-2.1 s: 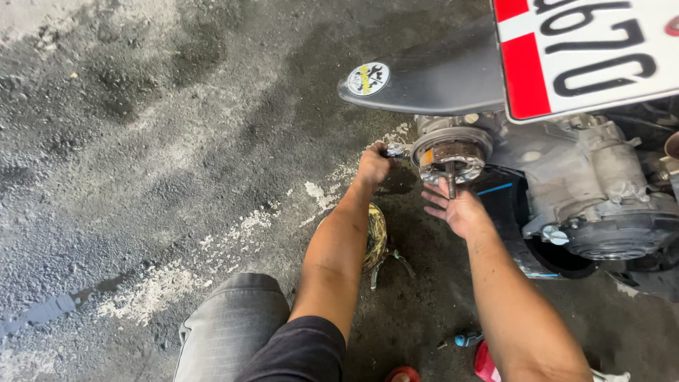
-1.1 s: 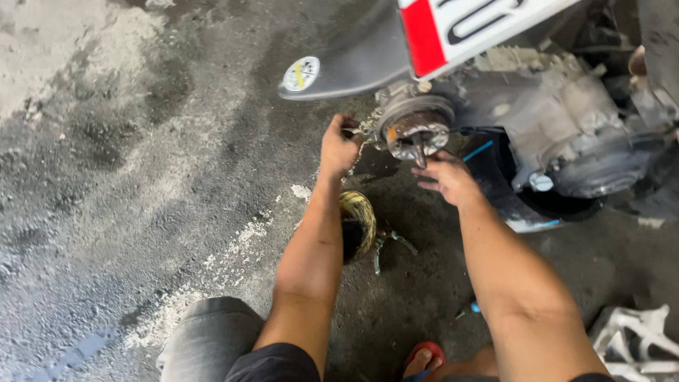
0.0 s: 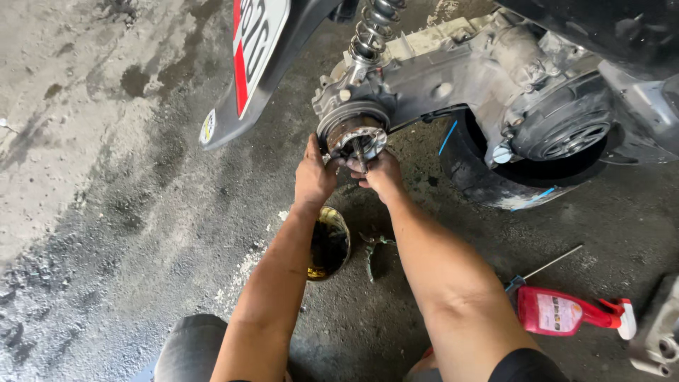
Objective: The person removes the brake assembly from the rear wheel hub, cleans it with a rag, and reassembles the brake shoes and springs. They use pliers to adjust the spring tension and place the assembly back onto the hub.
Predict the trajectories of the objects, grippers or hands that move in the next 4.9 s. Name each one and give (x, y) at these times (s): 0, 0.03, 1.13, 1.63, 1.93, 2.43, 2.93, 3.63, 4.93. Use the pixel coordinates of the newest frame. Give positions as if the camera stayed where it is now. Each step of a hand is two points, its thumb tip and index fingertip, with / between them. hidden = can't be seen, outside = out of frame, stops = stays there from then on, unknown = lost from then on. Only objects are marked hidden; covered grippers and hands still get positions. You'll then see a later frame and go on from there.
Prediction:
metal brake shoe pair with springs: (358, 140) (358, 140) (342, 145) (346, 145) (341, 145) (341, 147) (342, 149) (342, 145) (348, 148)
left hand: (341, 158)/(310, 130) (341, 158)/(310, 130) (336, 156)/(330, 152) (324, 157)/(322, 154) (314, 158)/(315, 154) (322, 156)/(320, 153) (321, 156)/(310, 153) (324, 155)/(320, 155) (324, 158)/(322, 144)
right hand: (346, 162)/(356, 154) (346, 161)/(356, 154) (341, 165)/(327, 143) (357, 155)/(342, 138) (351, 154)/(340, 138) (349, 152)/(335, 143) (356, 153)/(340, 143) (353, 153)/(340, 139) (379, 205)/(388, 190)

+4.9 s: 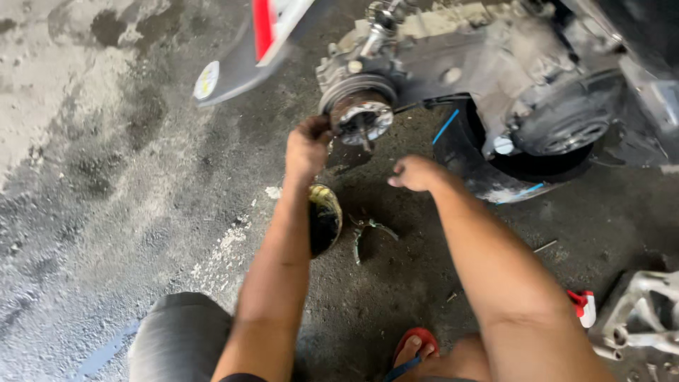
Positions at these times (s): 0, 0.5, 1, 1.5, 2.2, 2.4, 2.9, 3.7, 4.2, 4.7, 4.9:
metal brake shoe pair with springs: (363, 119) (348, 121) (343, 125) (353, 123) (354, 122) (346, 123) stops
left hand: (335, 128)/(334, 113) (321, 143)/(311, 126) (320, 135)/(310, 123) (329, 132)/(323, 103) (344, 119)/(327, 61) (334, 113)/(327, 74) (318, 144)/(322, 64) (316, 145)/(316, 66) (320, 145)/(323, 64) (319, 146)/(320, 64) (324, 144)/(330, 60)
right hand: (383, 184)/(392, 169) (348, 146)/(354, 135) (342, 147)/(344, 131) (347, 128)/(354, 122) (329, 137)/(336, 132) (330, 140)/(337, 133) (328, 136)/(351, 128) (321, 144)/(334, 138) (321, 145)/(329, 141) (321, 142)/(327, 144) (326, 144)/(339, 135)

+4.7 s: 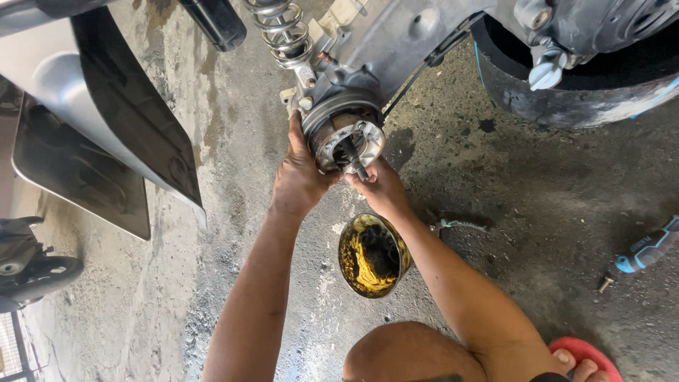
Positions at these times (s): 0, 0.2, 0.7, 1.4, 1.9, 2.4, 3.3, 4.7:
metal brake shoe pair with springs: (350, 143) (349, 143) (350, 142) (353, 148) (356, 150) (356, 152) (359, 148) outside
left hand: (342, 177)/(289, 111) (343, 175)/(290, 105) (334, 161)/(310, 133) (334, 155)/(325, 155) (343, 160)/(334, 155) (338, 165)/(334, 158) (348, 145)/(336, 147) outside
right hand: (341, 173)/(352, 167) (346, 173)/(357, 153) (354, 153)/(366, 129) (360, 159)/(367, 154) (368, 155)/(370, 148) (373, 158)/(374, 149) (361, 142)/(361, 137) outside

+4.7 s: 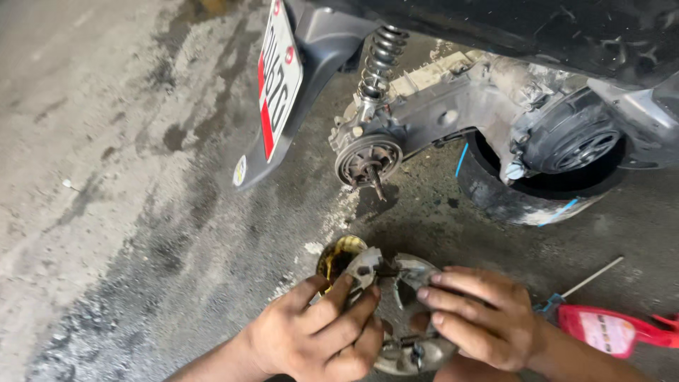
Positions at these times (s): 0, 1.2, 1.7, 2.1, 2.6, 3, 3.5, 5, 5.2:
metal brake shoe pair with springs: (401, 310) outside outside outside outside outside outside outside outside
left hand: (363, 337)/(368, 328) outside outside/(439, 353) outside/(423, 371) outside/(414, 356) outside/(414, 354) outside/(435, 362) outside/(540, 345) outside/(504, 380)
right hand: (422, 331)/(440, 311) outside outside outside/(476, 373) outside/(476, 367) outside/(481, 367) outside/(483, 370) outside outside

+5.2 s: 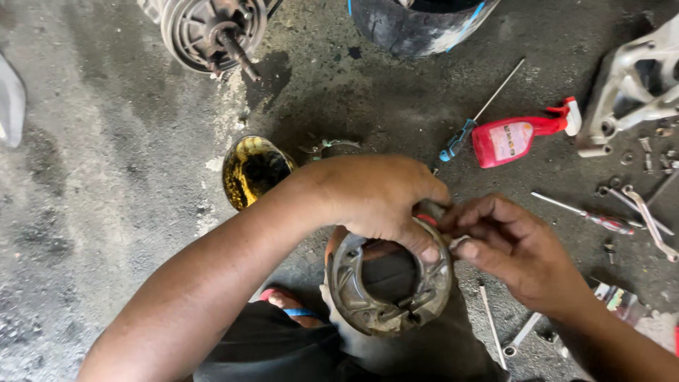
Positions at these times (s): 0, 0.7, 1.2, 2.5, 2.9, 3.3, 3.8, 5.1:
metal brake shoe pair with springs: (389, 276) (416, 232) (418, 107) (245, 52) (240, 43) stops
left hand: (428, 262)/(430, 223) (459, 194)/(448, 177) (385, 25)/outside (225, 66)/(214, 48) (227, 42)/(200, 31) (223, 40)/(191, 27) (223, 39)/(195, 26) (222, 40)/(196, 22)
right hand: (475, 255)/(470, 239) (396, 253)/(339, 234) (412, 181)/(378, 174) (270, 61)/(269, 54) (260, 50)/(261, 45) (254, 39)/(261, 48) (251, 34)/(259, 42) (249, 33)/(245, 39)

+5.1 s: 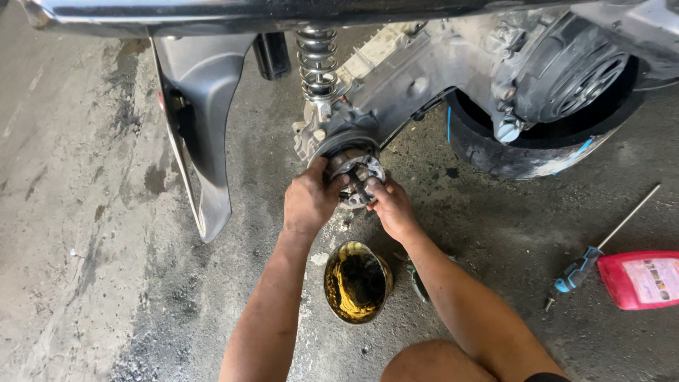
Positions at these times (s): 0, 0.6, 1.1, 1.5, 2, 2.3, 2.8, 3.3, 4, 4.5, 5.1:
left hand: (346, 178)/(330, 166) (347, 178)/(329, 168) (345, 180)/(328, 173) (345, 180)/(329, 175) (346, 180)/(325, 173) (345, 182)/(328, 179) (347, 182)/(327, 181) (348, 187)/(331, 190) (344, 187)/(326, 188) (353, 183)/(336, 175) (353, 190)/(332, 180)
right hand: (367, 173)/(362, 174) (368, 173)/(359, 176) (367, 171)/(351, 162) (361, 170)/(351, 167) (365, 174)/(362, 174) (367, 175)/(368, 173) (371, 176)/(379, 172) (370, 183)/(377, 178) (370, 183)/(373, 179) (368, 185)/(373, 180) (369, 193)/(380, 186)

